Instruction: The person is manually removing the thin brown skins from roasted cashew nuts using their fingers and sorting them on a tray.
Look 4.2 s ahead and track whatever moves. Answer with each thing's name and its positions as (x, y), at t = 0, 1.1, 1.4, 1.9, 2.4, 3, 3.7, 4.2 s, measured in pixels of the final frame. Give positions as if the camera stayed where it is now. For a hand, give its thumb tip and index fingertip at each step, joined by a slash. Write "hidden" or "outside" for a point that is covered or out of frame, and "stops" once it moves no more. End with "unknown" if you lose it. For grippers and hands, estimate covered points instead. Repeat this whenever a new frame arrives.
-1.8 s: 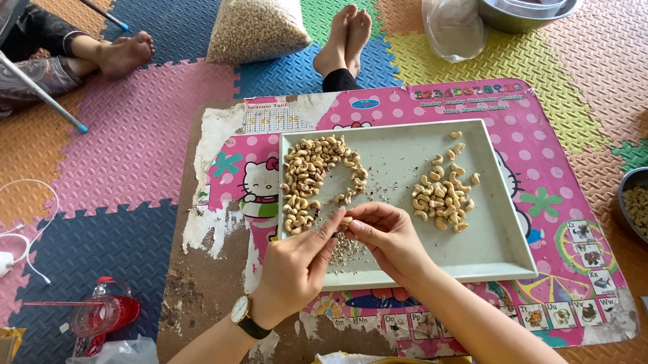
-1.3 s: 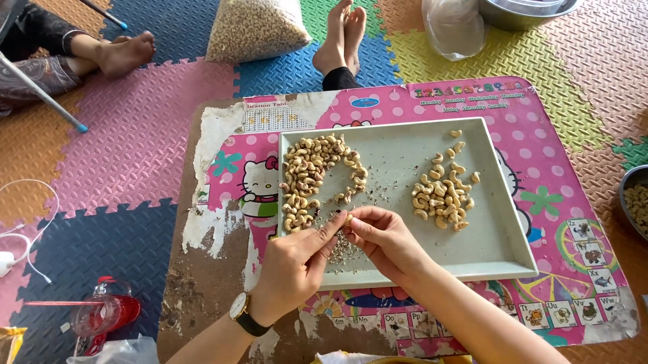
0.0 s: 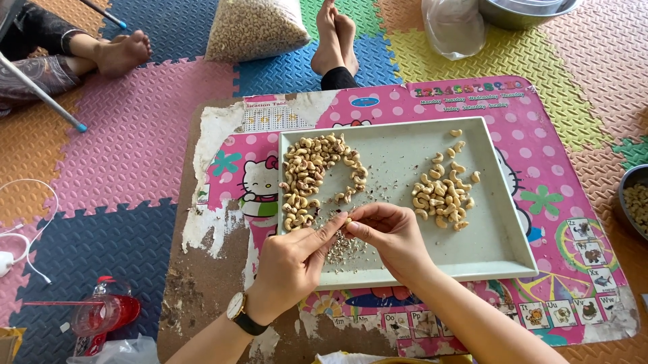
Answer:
small black peeling knife: hidden (325, 228) (317, 239) (321, 233) (324, 232) (316, 236) (310, 230) (300, 220)
cashew nut: (347, 221) (348, 216) (347, 220) (349, 219) (351, 219) (350, 218) (439, 196) hidden
left hand: (324, 245)/(345, 212) (324, 238)/(335, 208) (330, 240)/(332, 217) (327, 244)/(348, 211) (326, 246)/(350, 214) (323, 239)/(344, 212) (318, 229)/(318, 220) (313, 219)/(306, 226)
right hand: (353, 228)/(351, 218) (359, 218)/(352, 211) (359, 218)/(346, 209) (360, 222)/(346, 209) (360, 223)/(348, 209) (361, 221)/(350, 209) (447, 198)/(448, 193) (339, 195)/(337, 192)

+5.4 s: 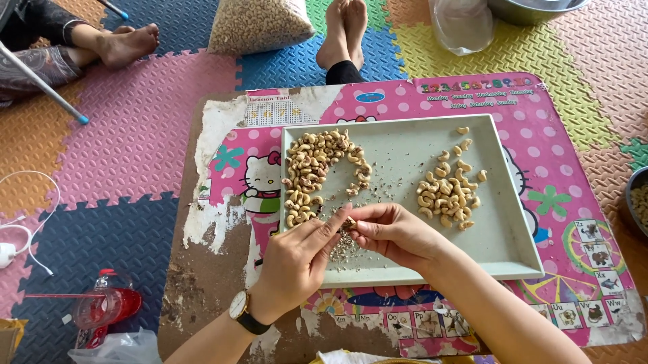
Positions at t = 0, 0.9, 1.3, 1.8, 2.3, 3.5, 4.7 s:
left hand: (332, 239)/(348, 205) (328, 235)/(347, 201) (330, 236)/(350, 202) (319, 235)/(348, 198) (330, 236)/(350, 200) (329, 226)/(349, 208) (334, 227)/(354, 209)

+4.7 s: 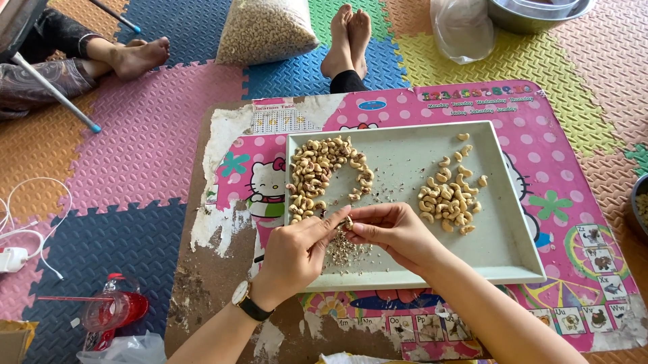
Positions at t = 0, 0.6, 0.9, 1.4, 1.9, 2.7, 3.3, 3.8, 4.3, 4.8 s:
left hand: (333, 231)/(352, 213) (328, 227)/(347, 207) (322, 232)/(347, 207) (334, 228)/(349, 208) (333, 239)/(354, 211) (330, 240)/(350, 211) (328, 236)/(350, 212) (322, 239)/(348, 211) (333, 242)/(351, 211) (326, 239)/(351, 216)

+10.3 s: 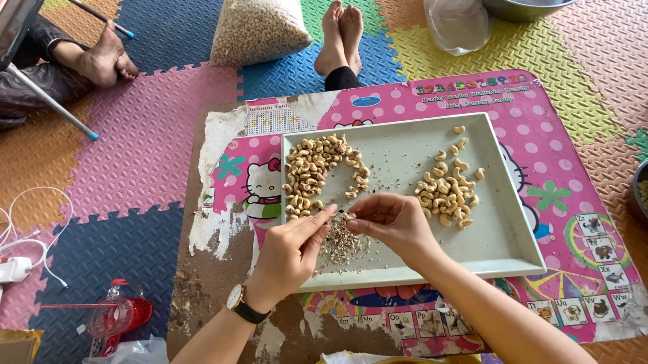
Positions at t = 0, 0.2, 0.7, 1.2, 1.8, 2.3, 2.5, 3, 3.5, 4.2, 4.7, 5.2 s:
left hand: (326, 232)/(336, 205) (326, 231)/(325, 226) (327, 241)/(348, 206) (321, 240)/(347, 210) (321, 241)/(346, 212) (323, 242)/(350, 212) (321, 242)/(349, 213) (327, 238)/(345, 210) (325, 232)/(319, 222) (333, 239)/(343, 206) (326, 242)/(344, 214) (324, 243)/(344, 214)
right hand: (353, 227)/(351, 211) (358, 223)/(350, 207) (361, 222)/(351, 213) (360, 223)/(352, 216) (358, 226)/(351, 219) (359, 225)/(350, 219) (361, 224)/(353, 220) (358, 226)/(347, 219) (350, 232)/(349, 216) (354, 233)/(353, 189) (353, 237)/(353, 199) (354, 237)/(353, 197)

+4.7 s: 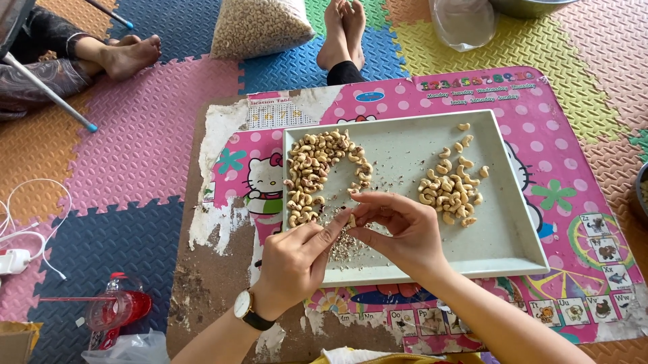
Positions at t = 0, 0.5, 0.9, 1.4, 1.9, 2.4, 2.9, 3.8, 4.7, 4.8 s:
small black peeling knife: (319, 235) (314, 243) (322, 236) (320, 236) (319, 234) (320, 234) (314, 231) (317, 236) (304, 225) (303, 226)
cashew nut: (350, 219) (350, 220) (351, 219) (350, 221) (350, 215) (349, 218) (347, 219) (434, 182) hidden hidden
left hand: (328, 240)/(347, 213) (326, 241)/(347, 212) (331, 242)/(349, 209) (327, 238)/(346, 213) (330, 233)/(338, 205) (328, 236)/(345, 207) (323, 235)/(343, 206) (323, 237)/(329, 230) (320, 223)/(323, 216) (317, 220)/(327, 209)
right hand: (356, 236)/(356, 198) (356, 237)/(356, 195) (357, 232)/(359, 197) (356, 234)/(358, 200) (361, 225)/(354, 191) (356, 233)/(353, 197) (358, 228)/(350, 206) (443, 187)/(438, 178) (349, 165)/(349, 158) (344, 173)/(343, 160)

